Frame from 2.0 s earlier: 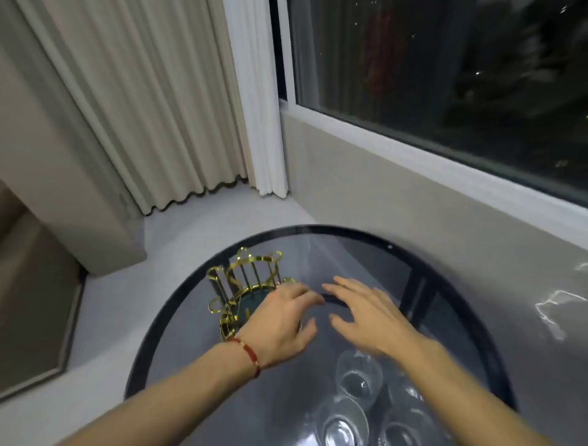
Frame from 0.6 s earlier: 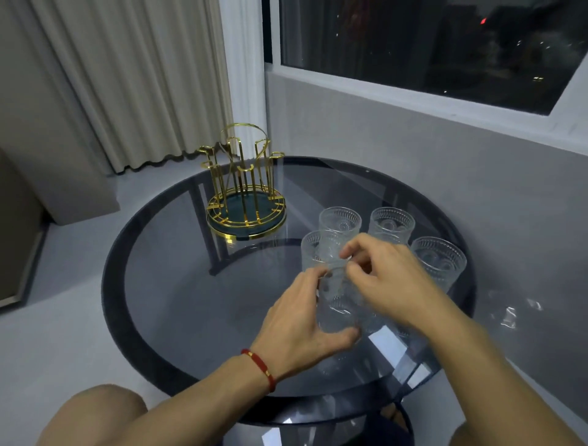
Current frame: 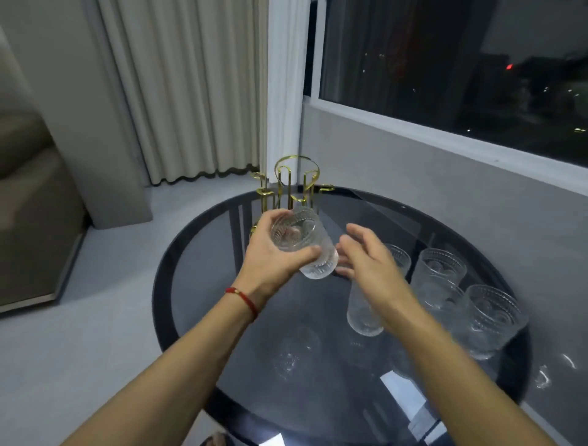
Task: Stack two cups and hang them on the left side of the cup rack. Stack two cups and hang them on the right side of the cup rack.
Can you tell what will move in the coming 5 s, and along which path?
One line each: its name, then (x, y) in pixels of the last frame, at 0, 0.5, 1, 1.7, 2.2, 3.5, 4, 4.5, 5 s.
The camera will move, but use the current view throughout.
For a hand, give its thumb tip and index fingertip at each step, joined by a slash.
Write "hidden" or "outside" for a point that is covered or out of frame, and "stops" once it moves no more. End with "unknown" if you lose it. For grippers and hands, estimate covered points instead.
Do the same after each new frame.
clear ribbed glass cup: (305, 241) (357, 201) (286, 135) (284, 182) stops
clear ribbed glass cup: (365, 311) (365, 311) (365, 311) (365, 311) (365, 311) (323, 252) (370, 176) (321, 167) (313, 181)
left hand: (321, 249)/(296, 213) (278, 222)/(276, 220) (291, 267)/(285, 238) (290, 270)/(286, 241) (293, 268)/(280, 234) (318, 243)/(304, 224) (303, 268)/(291, 237) (304, 271)/(295, 241) (304, 271)/(295, 242)
right hand: (341, 236)/(343, 222) (359, 178)/(378, 178) (278, 118)/(299, 102) (268, 175)/(281, 165) (311, 168)/(304, 159) (343, 244)/(332, 242) (371, 164)/(400, 153) (319, 155)/(330, 139) (311, 178)/(311, 156)

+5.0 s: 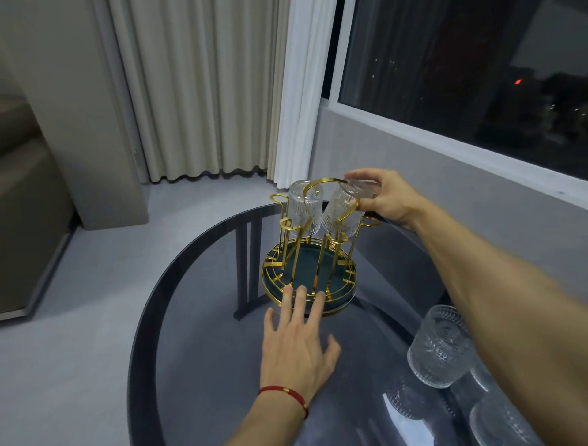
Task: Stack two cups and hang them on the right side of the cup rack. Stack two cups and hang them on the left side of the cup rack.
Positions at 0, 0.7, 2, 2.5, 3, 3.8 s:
clear ribbed glass cup: (442, 347) (442, 347) (439, 356) (353, 325) (330, 231) (278, 201)
left hand: (333, 331)/(321, 287) (332, 331)/(320, 288) (478, 374)/(422, 301) (352, 318)/(332, 304) (297, 318)/(294, 287) (297, 318)/(292, 287)
right hand: (347, 206)/(346, 177) (356, 210)/(350, 186) (536, 346)/(506, 331) (387, 326)/(363, 319) (343, 226)/(356, 178) (263, 184)/(277, 162)

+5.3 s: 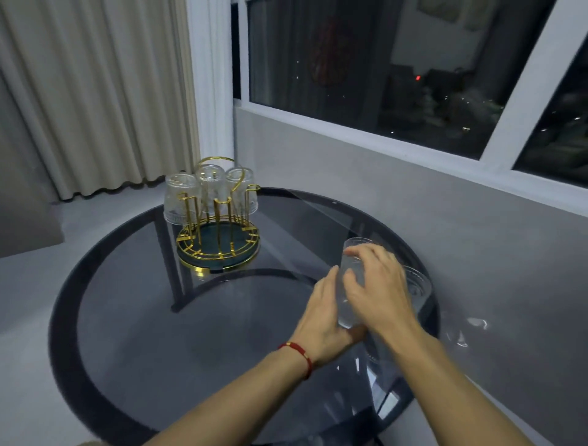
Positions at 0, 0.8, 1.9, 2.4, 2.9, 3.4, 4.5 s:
clear ribbed glass cup: (350, 299) (265, 265) (250, 205) stops
clear ribbed glass cup: (416, 289) (416, 289) (416, 289) (416, 289) (416, 289) (394, 306) (250, 236)
left hand: (367, 325)/(346, 267) (274, 268)/(247, 245) (234, 278)/(222, 252) (234, 281)/(221, 252) (306, 301)/(301, 263) (340, 325)/(332, 282) (209, 291)/(198, 238)
right hand: (350, 273)/(344, 253) (286, 264)/(277, 263) (236, 200)/(254, 169) (259, 241)/(273, 197) (359, 280)/(384, 241) (372, 293)/(411, 255) (255, 223)/(264, 216)

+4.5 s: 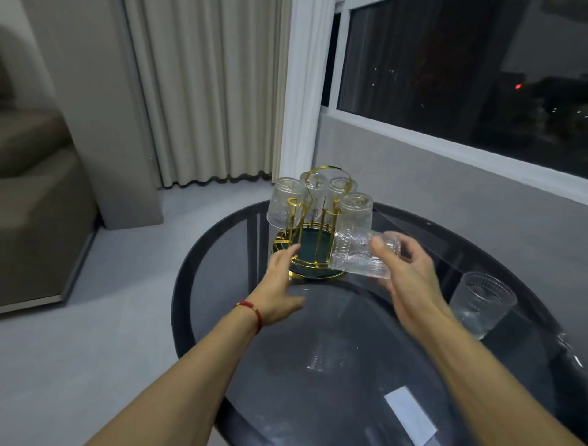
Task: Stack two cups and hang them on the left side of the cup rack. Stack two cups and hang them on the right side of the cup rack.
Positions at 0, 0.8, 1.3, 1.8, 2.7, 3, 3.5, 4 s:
clear ribbed glass cup: (364, 253) (289, 216) (289, 222) (293, 221) stops
clear ribbed glass cup: (481, 303) (481, 303) (481, 303) (481, 303) (376, 292) (364, 269) (349, 211) (326, 229)
left hand: (307, 300)/(301, 245) (300, 292)/(303, 260) (301, 294)/(303, 260) (365, 311)/(369, 268) (395, 285)/(359, 255) (351, 249)/(335, 240) (321, 290)/(315, 259) (323, 296)/(314, 262)
right hand: (372, 241)/(377, 233) (275, 209)/(290, 180) (292, 217)/(298, 190) (441, 299)/(485, 265) (368, 307)/(377, 258) (376, 262)/(371, 256) (344, 201)/(366, 172) (315, 214)/(325, 198)

